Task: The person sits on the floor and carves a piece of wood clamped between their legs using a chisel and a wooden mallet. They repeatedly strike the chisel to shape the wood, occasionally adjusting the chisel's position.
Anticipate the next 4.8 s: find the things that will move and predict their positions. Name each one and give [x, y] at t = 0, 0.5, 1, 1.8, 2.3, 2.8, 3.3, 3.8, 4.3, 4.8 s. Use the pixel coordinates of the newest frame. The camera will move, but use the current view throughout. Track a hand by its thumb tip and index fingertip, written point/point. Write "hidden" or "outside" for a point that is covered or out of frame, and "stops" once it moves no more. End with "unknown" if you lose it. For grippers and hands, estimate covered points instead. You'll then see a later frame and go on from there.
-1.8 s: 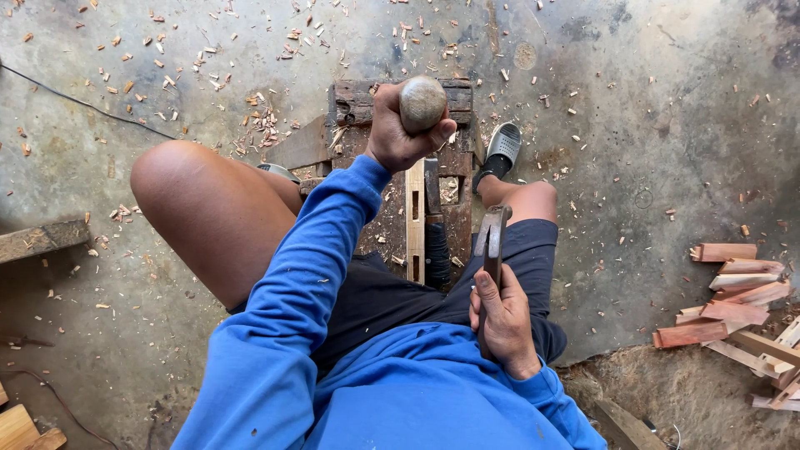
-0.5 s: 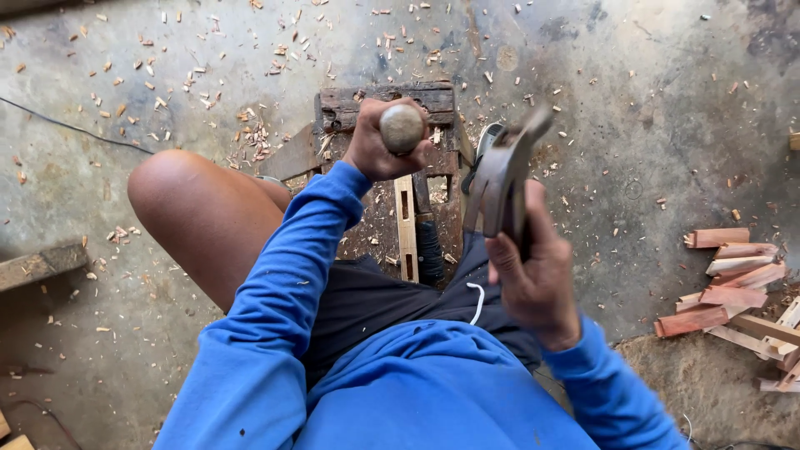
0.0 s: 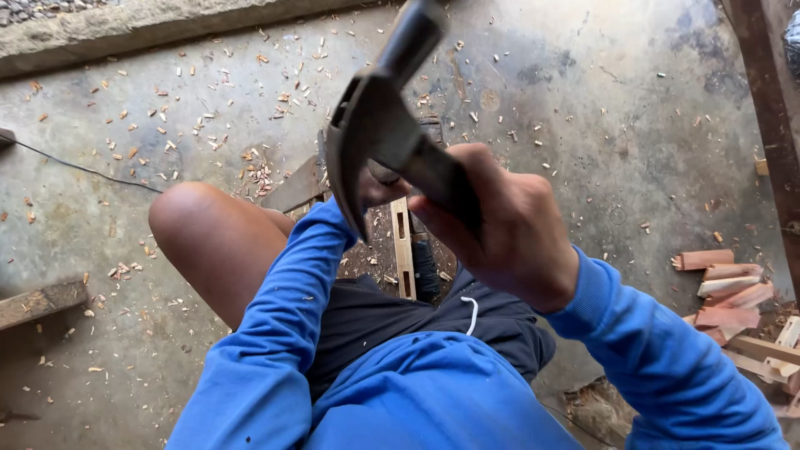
claw hammer: [410, 150] [494, 218] [491, 224] [481, 230] [474, 224] [417, 167] [451, 170] [468, 241] [472, 202] [486, 198]
chisel with plain wooden handle: [385, 172] [409, 175] [353, 161] [353, 162] [348, 159] [383, 172] [391, 154] [356, 143] [350, 166] [350, 166]
left hand: [415, 186]/[408, 160] [427, 185]/[424, 171] [378, 158]/[370, 153] [379, 156]/[371, 153] [373, 155]/[364, 151] [412, 174]/[399, 154] [421, 170]/[408, 165] [371, 151]/[339, 148] [301, 200]/[243, 148] [251, 303]/[230, 263]
right hand: [415, 207]/[442, 173] [455, 231]/[480, 198] [479, 256]/[488, 256] [468, 261]/[466, 264] [458, 252]/[458, 254] [421, 204]/[446, 190] [440, 211]/[460, 206] [466, 221]/[460, 237] [469, 189]/[462, 206] [486, 178]/[477, 197]

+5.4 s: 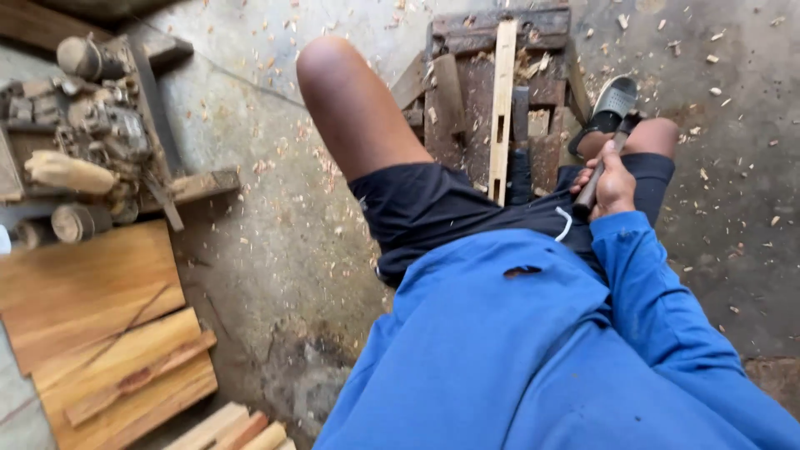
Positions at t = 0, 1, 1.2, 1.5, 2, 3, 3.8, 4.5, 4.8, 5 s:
claw hammer: [604, 166] [603, 216] [605, 213] [603, 210] [604, 212] [554, 48] [590, 0] [597, 108] [592, 109] [588, 108]
wide chisel with black-wrapped handle: [519, 150] [530, 82] [458, 8] outside [515, 3] [521, 54] [516, 70] [519, 35] stops
left hand: [416, 231]/[431, 192] [569, 108]/[562, 76] outside outside [552, 3]/outside [560, 65]/[544, 27] [553, 70]/[534, 46] [557, 41]/[545, 9] stops
right hand: [612, 141]/[593, 163] [614, 198]/[591, 214] [618, 195]/[594, 212] [608, 196]/[590, 215] [611, 195]/[593, 214] [531, 88]/[555, 80] [525, 69]/[577, 20] [571, 143]/[580, 154] stops

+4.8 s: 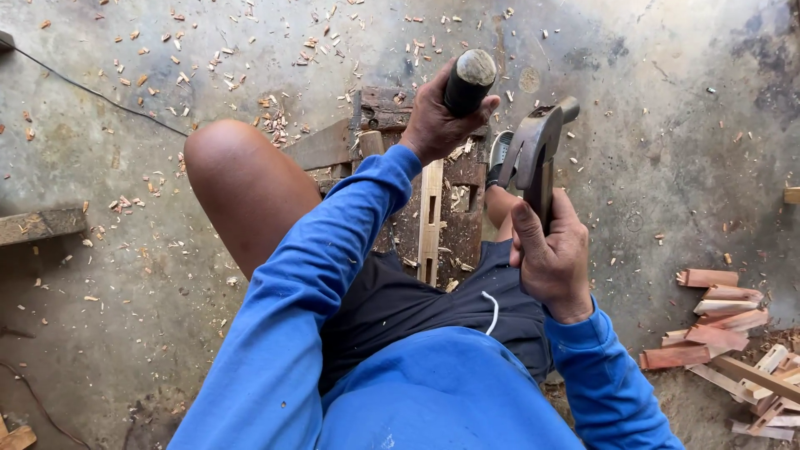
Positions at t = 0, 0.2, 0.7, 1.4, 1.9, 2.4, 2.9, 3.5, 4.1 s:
claw hammer: [538, 175] [534, 173] [536, 169] [531, 172] [552, 135] [574, 139] [534, 240] [511, 231] [507, 228]
wide chisel with black-wrapped handle: [465, 91] [467, 91] [470, 95] [467, 94] [468, 102] [461, 120] [421, 53] [414, 68] [413, 71]
left hand: [496, 104]/[486, 65] [497, 104]/[487, 71] [498, 108]/[488, 78] [497, 107]/[486, 78] [497, 115]/[485, 79] [493, 131]/[483, 106] [456, 43]/[437, 19] [451, 61]/[436, 60] [449, 65]/[435, 64]
right hand: [521, 205]/[521, 214] [518, 202]/[519, 212] [519, 200]/[518, 208] [514, 200]/[515, 208] [530, 181]/[534, 186] [536, 176]/[558, 178] [523, 249]/[510, 259] [500, 245]/[490, 255] [496, 242]/[486, 250]

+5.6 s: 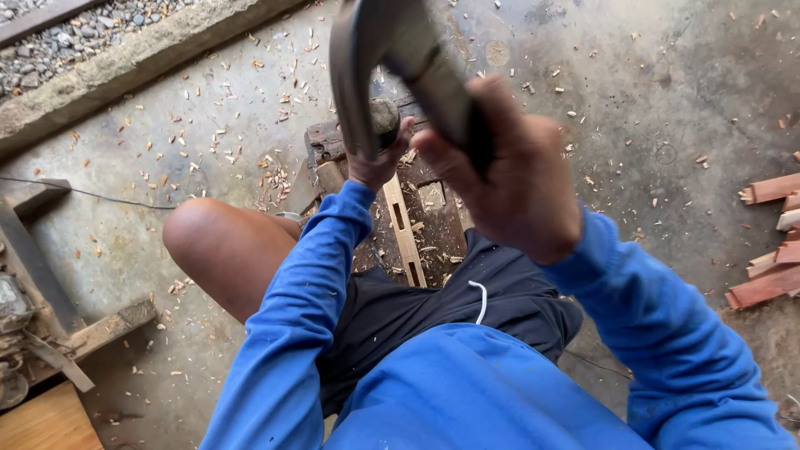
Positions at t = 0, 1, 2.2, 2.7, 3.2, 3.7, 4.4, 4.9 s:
claw hammer: [431, 81] [485, 187] [433, 169] [546, 251] [525, 231] [517, 216] [459, 169] [355, 28]
chisel with plain wooden handle: [331, 179] [331, 179] [331, 179] [331, 179] [349, 188] [311, 98] [294, 50] [318, 84]
wide chisel with black-wrapped handle: [381, 126] [357, 120] [375, 136] [450, 203] [447, 215] stops
left hand: [409, 127]/[391, 110] [391, 111]/[378, 108] [405, 129]/[386, 112] [474, 242]/[489, 226] [358, 176]/[321, 181] [348, 91]/[326, 89] [385, 72]/[372, 64] [394, 95]/[375, 86]
right hand: [416, 150]/[442, 123] [472, 209]/[472, 210] [426, 196]/[454, 183] [539, 245]/[529, 262] [524, 224]/[515, 242] [514, 219]/[507, 236] [450, 176]/[453, 191] [364, 52]/[381, 36]

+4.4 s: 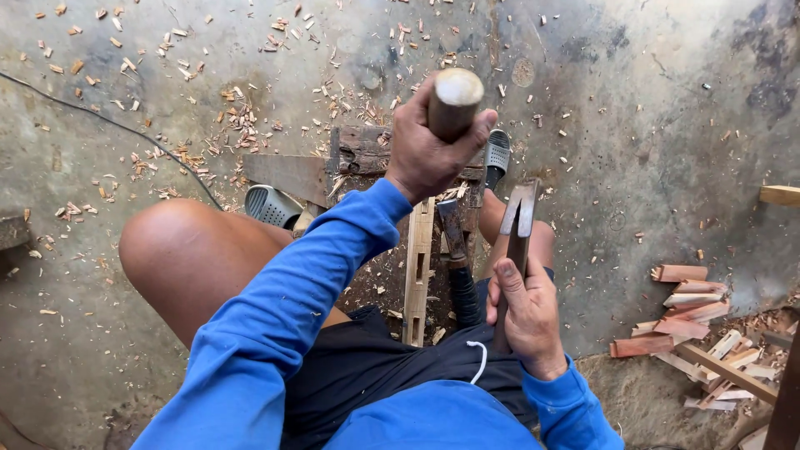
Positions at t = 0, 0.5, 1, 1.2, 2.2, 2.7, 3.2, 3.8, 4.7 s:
claw hammer: [516, 252] [586, 161] [534, 107] [668, 12] [595, 258] [664, 252] outside outside outside
chisel with plain wooden handle: [450, 115] hidden [610, 427] [543, 310] hidden hidden hidden hidden [538, 289]
left hand: [492, 119]/[472, 90] [487, 148]/[466, 123] [489, 118]/[470, 97] [484, 110]/[466, 92] [500, 136]/[489, 114] [503, 144]/[492, 125] [508, 146]/[500, 123] [513, 145]/[506, 117] [502, 103]/[486, 86]
right hand: [507, 261]/[496, 267] [596, 220]/[604, 176] [523, 142]/[561, 130] [569, 44]/[552, 49] [584, 280]/[562, 276] [644, 293]/[612, 274] outside outside [661, 0]/[644, 45]

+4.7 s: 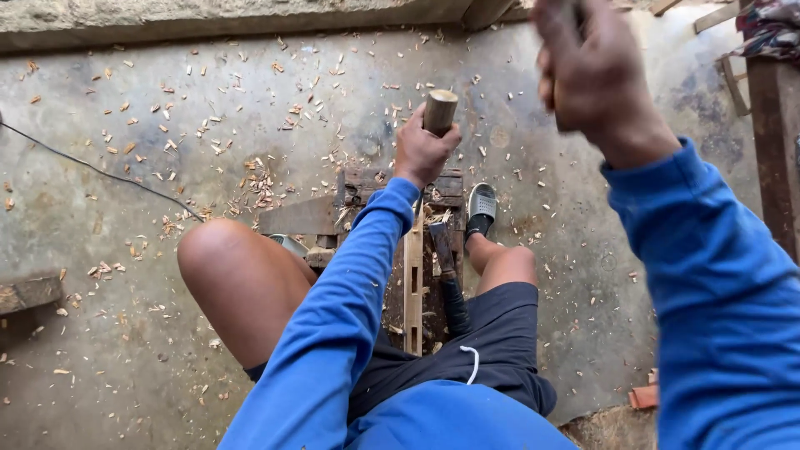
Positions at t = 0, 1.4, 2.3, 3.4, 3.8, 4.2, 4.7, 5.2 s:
claw hammer: [569, 25] [525, 243] [483, 135] [495, 31] [518, 210] [503, 311] [498, 314] [484, 319]
chisel with plain wooden handle: [435, 127] [433, 156] [422, 143] [427, 136] [441, 268] [404, 207] [393, 191] [411, 194]
left hand: [455, 127]/[443, 118] [458, 160]/[451, 142] [447, 147]/[439, 124] [445, 140]/[436, 137] [457, 282]/[456, 265] [408, 218]/[412, 203] [437, 189]/[417, 184] [449, 196]/[432, 189]
right hand: [525, 33]/[529, 65] [518, 256]/[515, 254] [482, 159]/[505, 155] [465, 59]/[466, 75] [510, 212]/[505, 222] [495, 315]/[489, 321] [491, 323]/[482, 331] [478, 327]/[469, 329]

